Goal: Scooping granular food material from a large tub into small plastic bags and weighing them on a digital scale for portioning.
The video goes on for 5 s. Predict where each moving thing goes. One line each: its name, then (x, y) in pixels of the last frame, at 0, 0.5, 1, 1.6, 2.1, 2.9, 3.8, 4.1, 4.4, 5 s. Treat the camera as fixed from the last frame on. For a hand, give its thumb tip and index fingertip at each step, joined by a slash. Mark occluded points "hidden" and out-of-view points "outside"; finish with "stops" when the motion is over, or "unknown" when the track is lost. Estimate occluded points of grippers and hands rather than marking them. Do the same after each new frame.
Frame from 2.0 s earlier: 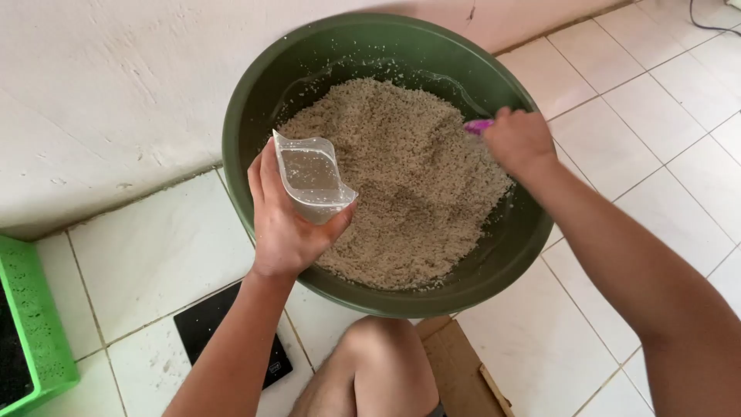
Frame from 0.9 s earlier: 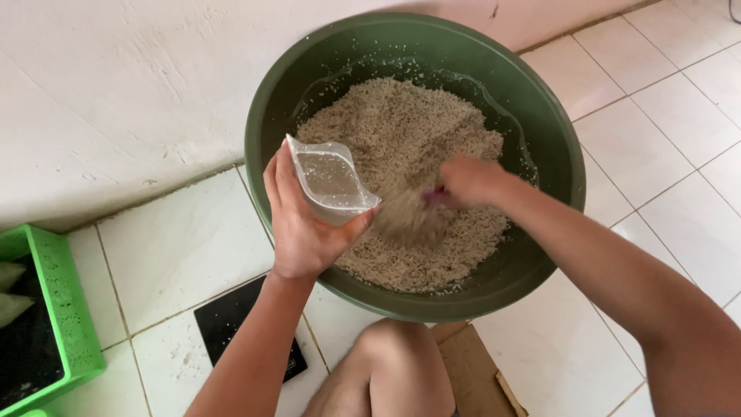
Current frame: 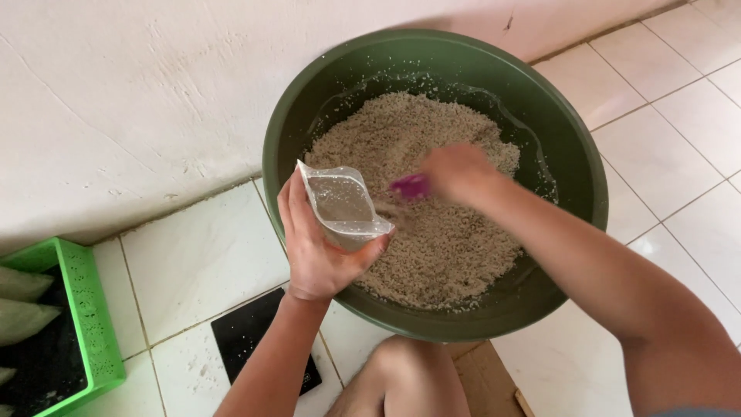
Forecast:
clear plastic zip bag: (344, 206) (356, 205) (368, 205) (367, 206) (372, 208) (383, 210) (369, 204) (367, 200) (367, 199) (375, 201)
purple plastic scoop: (413, 186) (430, 230) (417, 236) (442, 259) (455, 215) (410, 200) (408, 231) (423, 211) (426, 197) (443, 159)
left hand: (395, 231)/(306, 168) (401, 239)/(324, 167) (396, 248)/(335, 160) (396, 248)/(332, 162) (398, 250)/(331, 161) (407, 243)/(337, 162) (403, 245)/(337, 166) (401, 240)/(337, 165) (399, 241)/(335, 168) (398, 240)/(327, 162)
right hand: (439, 179)/(439, 190) (461, 230)/(458, 235) (433, 233)/(444, 235) (443, 262)/(452, 260) (483, 230)/(478, 224) (449, 226)/(446, 214) (423, 229)/(425, 232) (436, 209)/(447, 221) (443, 197)/(458, 214) (478, 185)/(472, 176)

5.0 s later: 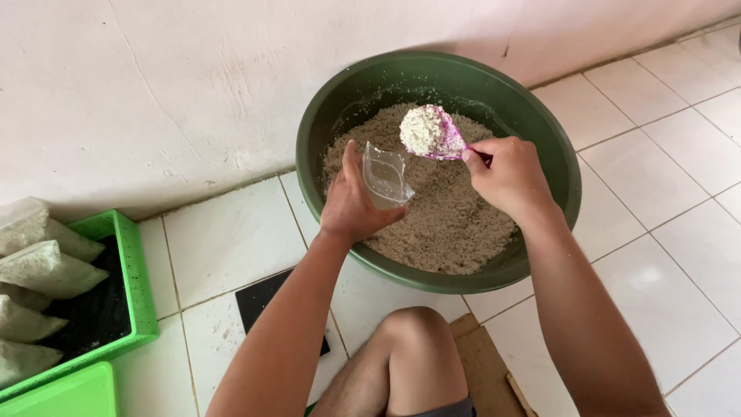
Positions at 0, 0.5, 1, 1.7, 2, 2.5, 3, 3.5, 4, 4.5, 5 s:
purple plastic scoop: (443, 139) (411, 154) (462, 186) (438, 215) (443, 200) (441, 141) (408, 155) (446, 151) (420, 226) (434, 191) (442, 140)
right hand: (471, 160)/(467, 155) (441, 178)/(444, 175) (492, 189)/(489, 199) (452, 211)/(463, 225) (460, 204)/(462, 207) (472, 158)/(465, 159) (432, 178)/(440, 184) (492, 156)/(495, 183) (426, 218)/(449, 220) (453, 193)/(456, 200) (471, 156)/(467, 156)

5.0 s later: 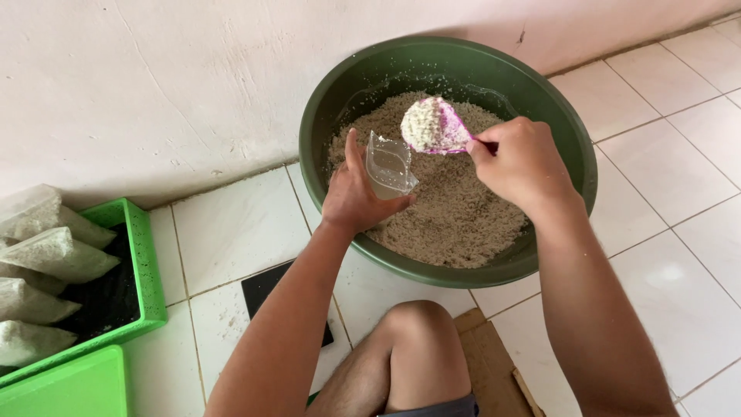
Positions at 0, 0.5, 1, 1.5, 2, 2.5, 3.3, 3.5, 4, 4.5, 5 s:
purple plastic scoop: (447, 131) (409, 149) (441, 152) (417, 198) (429, 164) (436, 157) (416, 139) (428, 130) (424, 198) (436, 169) (446, 159)
right hand: (477, 147)/(472, 148) (444, 169)/(444, 172) (474, 160)/(476, 173) (421, 198)/(429, 203) (446, 167)/(461, 185) (454, 168)/(458, 171) (450, 159)/(445, 159) (463, 151)/(461, 153) (446, 201)/(450, 202) (452, 173)/(455, 183) (461, 169)/(468, 185)

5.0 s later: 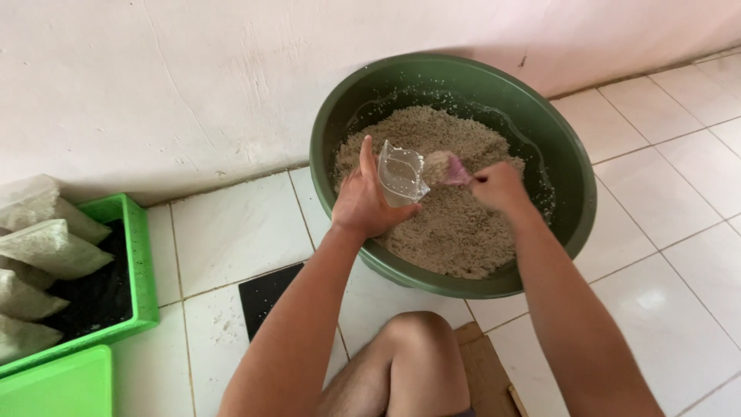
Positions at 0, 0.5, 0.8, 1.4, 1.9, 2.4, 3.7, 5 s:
clear plastic zip bag: (401, 175) (401, 175) (401, 179) (398, 176) (400, 178) (400, 178) (405, 188) (413, 185)
purple plastic scoop: (455, 171) (459, 139) (432, 152) (449, 213) (451, 193) (462, 175) (437, 229) (436, 246)
left hand: (417, 209)/(365, 141) (416, 209)/(359, 137) (415, 208)/(361, 140) (415, 208)/(358, 137) (417, 208)/(362, 138) (417, 210)/(362, 139) (382, 207)/(385, 150) (383, 187)/(386, 187)
right hand: (470, 182)/(476, 199) (494, 162)/(494, 150) (460, 172)/(465, 166) (474, 206)/(476, 209) (469, 193)/(473, 206) (488, 185)/(486, 191) (459, 231)/(456, 208) (437, 195)/(433, 193)

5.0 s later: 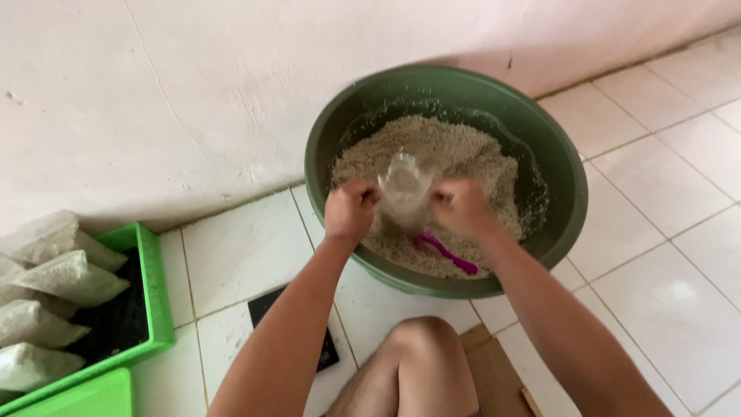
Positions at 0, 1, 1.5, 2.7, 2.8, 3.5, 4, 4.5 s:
clear plastic zip bag: (404, 191) (403, 200) (404, 196) (392, 162) (381, 155) (267, 325) (274, 324) (282, 323)
left hand: (376, 195)/(378, 195) (379, 192)/(379, 190) (378, 193)/(376, 190) (359, 152)/(359, 148) (340, 147)/(341, 144) (243, 335)/(243, 332) (243, 342)/(245, 335) (259, 361)/(258, 344)
right hand: (429, 199)/(425, 197) (426, 209)/(433, 214) (435, 188)/(436, 186) (439, 146)/(441, 147) (434, 133)/(435, 133) (293, 297)/(296, 299) (305, 315)/(299, 302) (326, 327)/(330, 312)

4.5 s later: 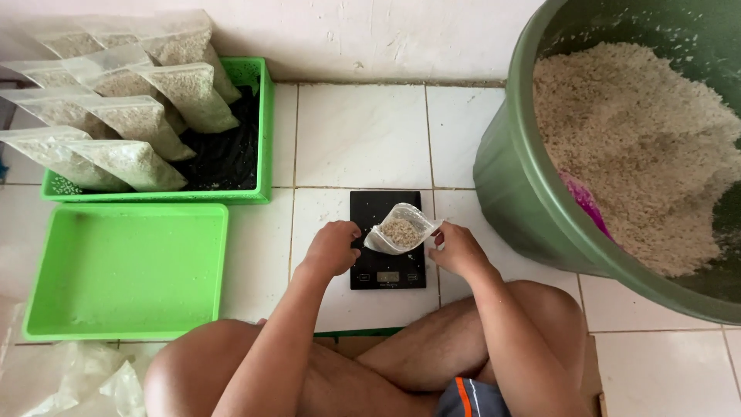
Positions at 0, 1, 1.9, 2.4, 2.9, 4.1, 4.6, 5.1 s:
purple plastic scoop: (586, 203) (586, 203) (588, 205) (614, 175) (598, 194) (616, 148) (461, 198) (447, 207)
left hand: (356, 254)/(356, 237) (345, 264)/(333, 243) (336, 267)/(324, 247) (339, 267)/(328, 247) (340, 265)/(329, 245) (377, 237)/(371, 206) (375, 228)/(367, 197) (373, 228)/(359, 186)
right hand: (430, 252)/(435, 238) (605, 221)/(638, 228) (596, 221)/(607, 232) (659, 190)/(655, 197) (619, 194)/(624, 198) (664, 184)/(659, 189) (494, 221)/(493, 214) (476, 219)/(475, 211)

